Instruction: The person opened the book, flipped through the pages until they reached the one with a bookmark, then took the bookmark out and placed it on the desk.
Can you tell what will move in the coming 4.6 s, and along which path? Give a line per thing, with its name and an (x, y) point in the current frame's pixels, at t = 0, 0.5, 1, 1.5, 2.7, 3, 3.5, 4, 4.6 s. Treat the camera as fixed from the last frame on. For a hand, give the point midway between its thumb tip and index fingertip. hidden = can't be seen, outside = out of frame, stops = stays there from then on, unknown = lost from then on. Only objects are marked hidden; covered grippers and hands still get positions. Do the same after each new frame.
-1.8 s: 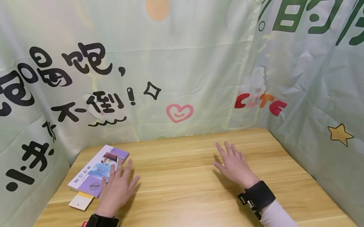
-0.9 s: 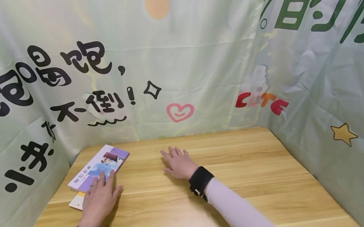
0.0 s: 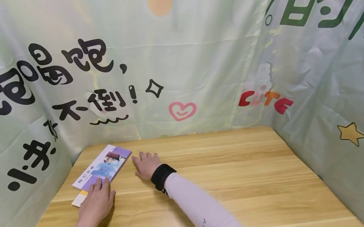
purple and white paperback book: (103, 168) (104, 169) (105, 171) (107, 171) (117, 172) (123, 172) (132, 175) (145, 178) (152, 182)
left hand: (112, 186) (111, 187) (112, 189) (113, 192) (117, 189) (120, 188) (126, 190) (134, 192) (142, 193)
right hand: (135, 167) (131, 167) (129, 167) (131, 168) (143, 171) (148, 173) (156, 182) (164, 195) (170, 202)

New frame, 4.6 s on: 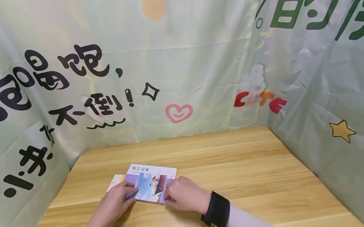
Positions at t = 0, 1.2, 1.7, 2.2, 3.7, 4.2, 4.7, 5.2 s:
purple and white paperback book: (149, 183) (152, 184) (159, 184) (172, 186) (196, 191) stops
left hand: (139, 196) (129, 192) (139, 184) (155, 180) (185, 189) (191, 205) (199, 213) (200, 213)
right hand: (168, 204) (178, 178) (186, 186) (198, 191) (221, 200) (216, 187) (208, 166) (205, 162)

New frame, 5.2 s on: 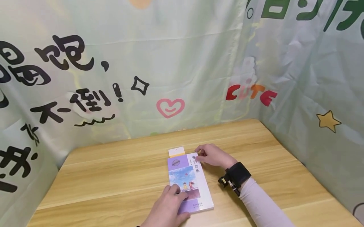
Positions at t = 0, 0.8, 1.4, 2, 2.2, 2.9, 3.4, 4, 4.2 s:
purple and white paperback book: (189, 183) (189, 182) (189, 181) (189, 182) (189, 182) (187, 183) (179, 183) (175, 184) (175, 185)
left hand: (192, 207) (201, 201) (208, 200) (202, 195) (200, 192) (173, 185) (159, 189) (156, 192) (156, 192)

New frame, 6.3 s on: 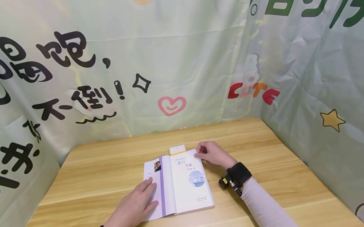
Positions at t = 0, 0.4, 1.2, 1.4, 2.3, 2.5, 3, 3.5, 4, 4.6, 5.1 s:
right hand: (199, 156) (200, 156) (200, 159) (202, 158) (203, 156) (203, 155) (202, 153) (200, 154) (196, 158) (191, 165) (188, 169)

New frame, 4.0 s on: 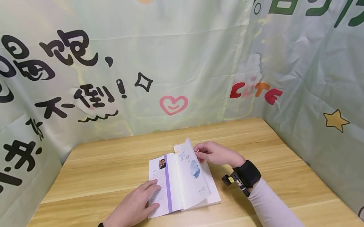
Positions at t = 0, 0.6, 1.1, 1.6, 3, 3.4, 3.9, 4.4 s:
left hand: (162, 198) (161, 198) (160, 198) (159, 198) (153, 194) (152, 194) stops
right hand: (198, 157) (193, 164) (189, 168) (186, 172) (177, 181) (176, 183) stops

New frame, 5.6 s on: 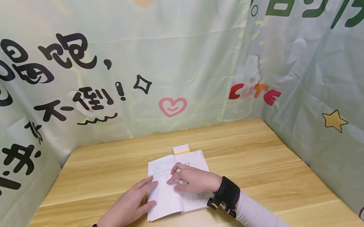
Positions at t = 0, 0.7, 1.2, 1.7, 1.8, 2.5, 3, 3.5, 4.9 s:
right hand: (174, 188) (174, 186) (183, 175) (191, 167) (192, 166) (199, 160) (200, 158) stops

